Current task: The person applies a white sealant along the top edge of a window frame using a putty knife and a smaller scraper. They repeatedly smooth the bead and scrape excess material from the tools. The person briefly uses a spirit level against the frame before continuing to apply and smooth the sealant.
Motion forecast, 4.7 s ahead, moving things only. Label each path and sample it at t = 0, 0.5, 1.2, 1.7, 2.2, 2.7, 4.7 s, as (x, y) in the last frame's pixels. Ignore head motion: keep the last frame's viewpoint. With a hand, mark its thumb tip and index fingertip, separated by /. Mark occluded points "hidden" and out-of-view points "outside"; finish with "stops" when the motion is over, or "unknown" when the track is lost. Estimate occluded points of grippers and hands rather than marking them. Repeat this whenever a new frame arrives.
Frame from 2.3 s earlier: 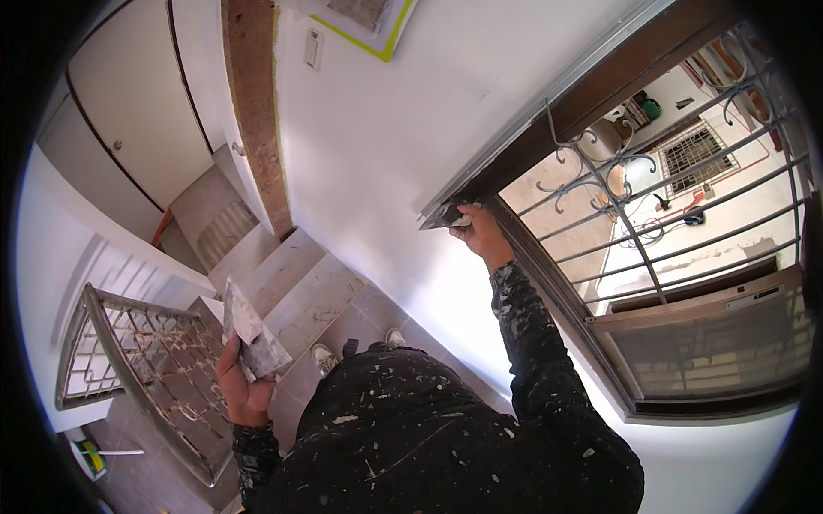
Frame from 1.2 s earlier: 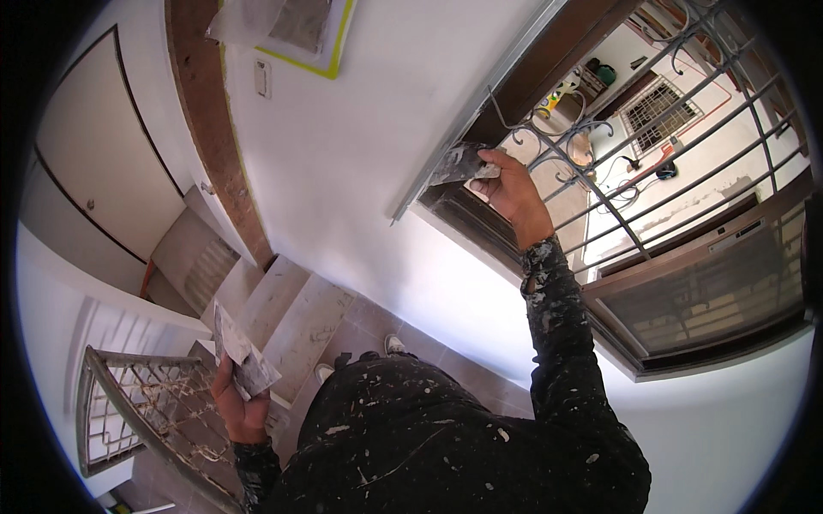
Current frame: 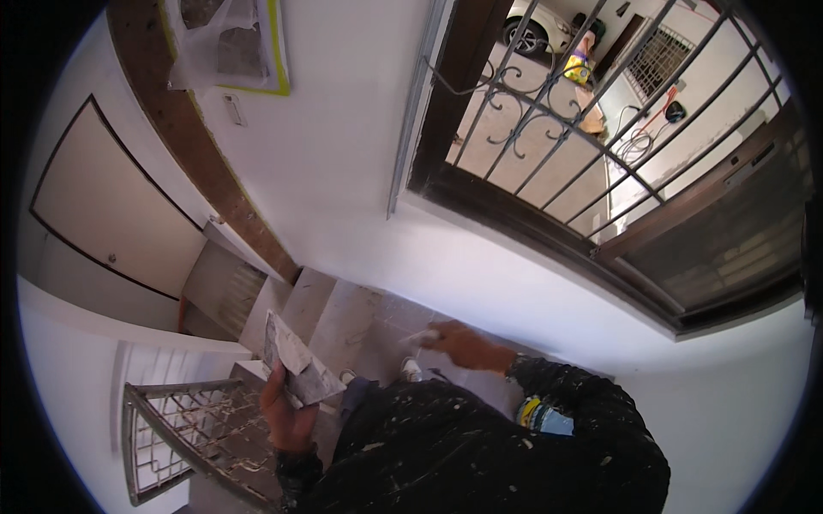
smaller steel scraper holding white putty: (298, 365) (260, 360) (237, 362) (238, 363) (239, 363) (242, 365) (302, 296)
wide dark steel putty knife: (414, 341) (450, 377) (417, 225) (410, 215) (410, 207) (421, 178) (435, 314)
left hand: (278, 365)/(287, 345) (241, 353)/(256, 340) (222, 356)/(237, 342) (223, 355)/(235, 345) (224, 356)/(237, 342) (225, 358)/(240, 344) (284, 303)/(295, 286)
right hand: (442, 348)/(420, 340) (449, 380)/(449, 377) (424, 232)/(425, 218) (420, 224)/(419, 201) (417, 211)/(417, 185) (430, 186)/(429, 157) (439, 330)/(435, 321)

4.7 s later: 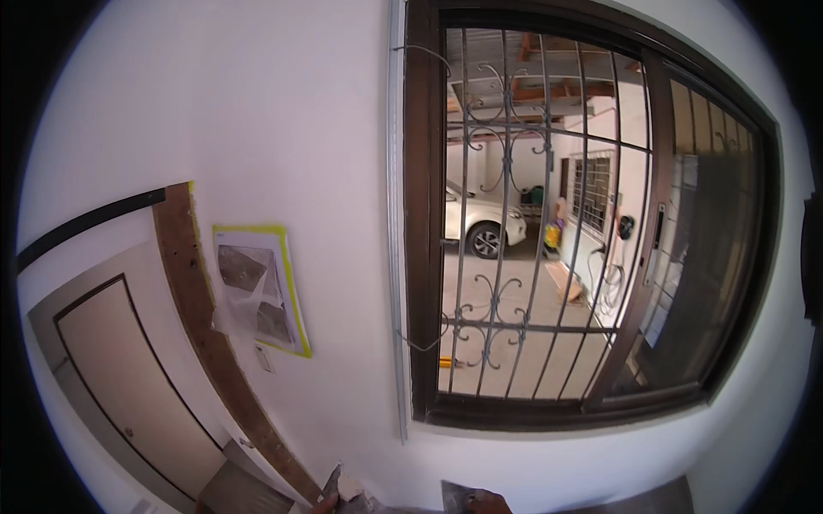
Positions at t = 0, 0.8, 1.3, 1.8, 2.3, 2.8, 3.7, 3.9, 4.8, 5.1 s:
smaller steel scraper holding white putty: (345, 493) (329, 372) (359, 238) (377, 221) (383, 216) stops
wide dark steel putty knife: (457, 497) (454, 340) (491, 11) outside outside outside outside outside outside outside
left hand: (330, 497)/(338, 487) (319, 372)/(328, 354) (336, 231)/(351, 216) (357, 210)/(377, 200) (364, 205)/(386, 195) stops
right hand: (462, 507)/(458, 502) (483, 348)/(463, 338) (494, 36)/(491, 42) outside outside outside outside outside outside outside

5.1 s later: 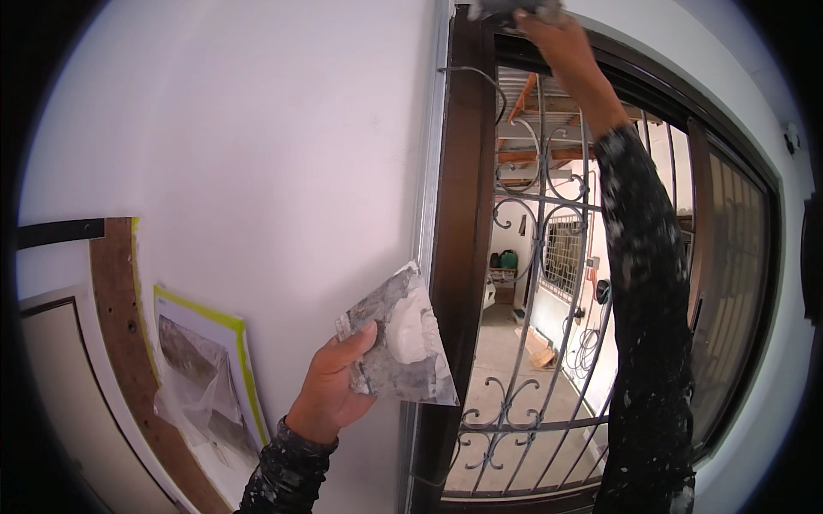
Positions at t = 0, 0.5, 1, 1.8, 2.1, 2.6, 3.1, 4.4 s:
smaller steel scraper holding white putty: (397, 339) (394, 341) (473, 406) (576, 463) (580, 455) (575, 478) (547, 492) (567, 499)
wide dark steel putty knife: (512, 9) (620, 317) (603, 399) (625, 478) (642, 487) (596, 490) (595, 471) (604, 496)
left hand: (369, 323)/(397, 305) (365, 323)/(391, 302) (443, 390)/(465, 369) (561, 455)/(584, 450) (573, 447)/(585, 439) (579, 490)/(589, 462) (533, 507)/(554, 485) (556, 483)/(569, 481)
right hand: (518, 18)/(520, 21) (608, 342)/(613, 313) (597, 409)/(593, 382) (640, 486)/(636, 468) (634, 500)/(628, 497) (610, 488)/(597, 485) (607, 469)/(596, 467) (616, 511)/(606, 487)

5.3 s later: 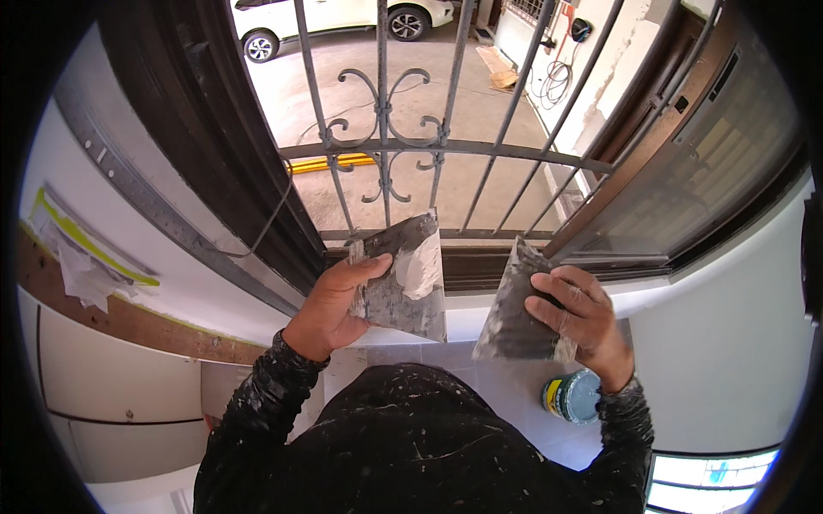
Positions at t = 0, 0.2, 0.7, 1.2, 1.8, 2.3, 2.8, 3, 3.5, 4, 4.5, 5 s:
smaller steel scraper holding white putty: (401, 276) (395, 273) (327, 240) (253, 210) (239, 240) (252, 260) (240, 254) (165, 252) (140, 201) (153, 184) stops
wide dark steel putty knife: (522, 312) (507, 305) (459, 237) (446, 194) (365, 263) (332, 172) (335, 178) (325, 30) hidden hidden hidden hidden
left hand: (384, 255)/(404, 248) (376, 255)/(395, 244) (308, 240)/(328, 216) (221, 223)/(244, 180) (197, 217)/(237, 177) (210, 234)/(252, 196) (195, 234)/(230, 185) (125, 252)/(155, 195) (109, 205)/(131, 155) (116, 187)/(157, 134) stops
right hand: (549, 327)/(532, 301) (544, 317)/(517, 301) (539, 250)/(477, 210) (522, 181)/(478, 164) (427, 267)/(375, 248) (419, 190)/(337, 171) (409, 205)/(336, 183) (453, 7)/outside unknown

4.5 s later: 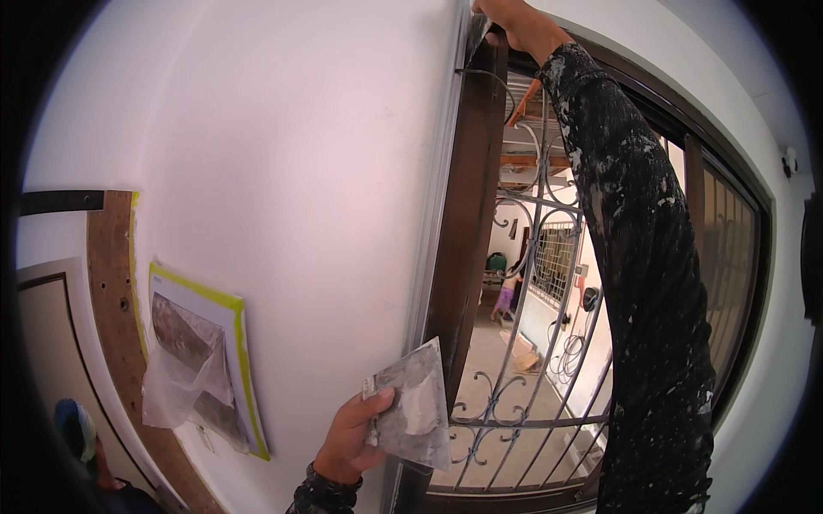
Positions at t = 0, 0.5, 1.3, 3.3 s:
smaller steel scraper holding white putty: (410, 405) (410, 406) (493, 430) (395, 513)
wide dark steel putty knife: (477, 28) (511, 7) (569, 397) (578, 381)
left hand: (387, 390)/(412, 375) (387, 390)/(411, 376) (485, 409)/(493, 397) (359, 503)/(382, 484)
right hand: (485, 30)/(495, 27) outside (584, 422)/(570, 413) (588, 410)/(587, 386)

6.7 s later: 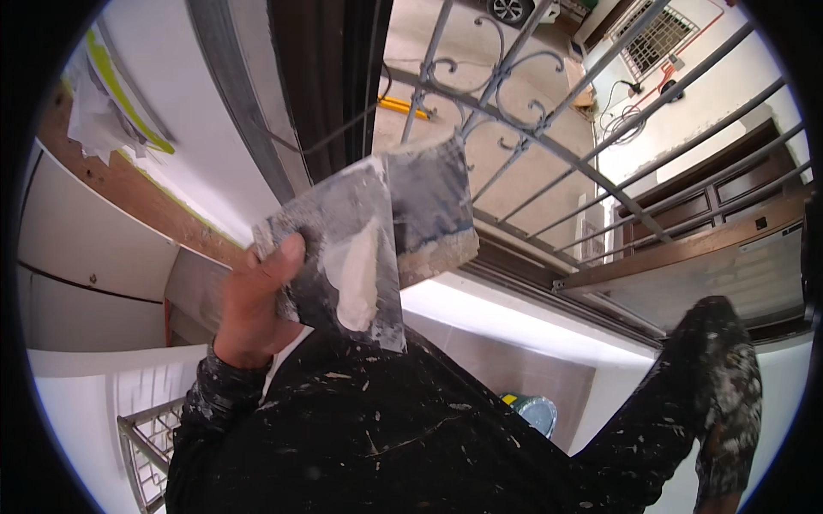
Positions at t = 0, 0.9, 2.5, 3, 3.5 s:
smaller steel scraper holding white putty: (337, 254) (322, 161) (262, 67) (275, 63) (235, 67)
wide dark steel putty knife: (428, 206) outside hidden hidden hidden
left hand: (290, 238)/(321, 215) (250, 158)/(294, 113) (212, 58)/(271, 28) (229, 54)/(267, 40) (185, 68)/(225, 35)

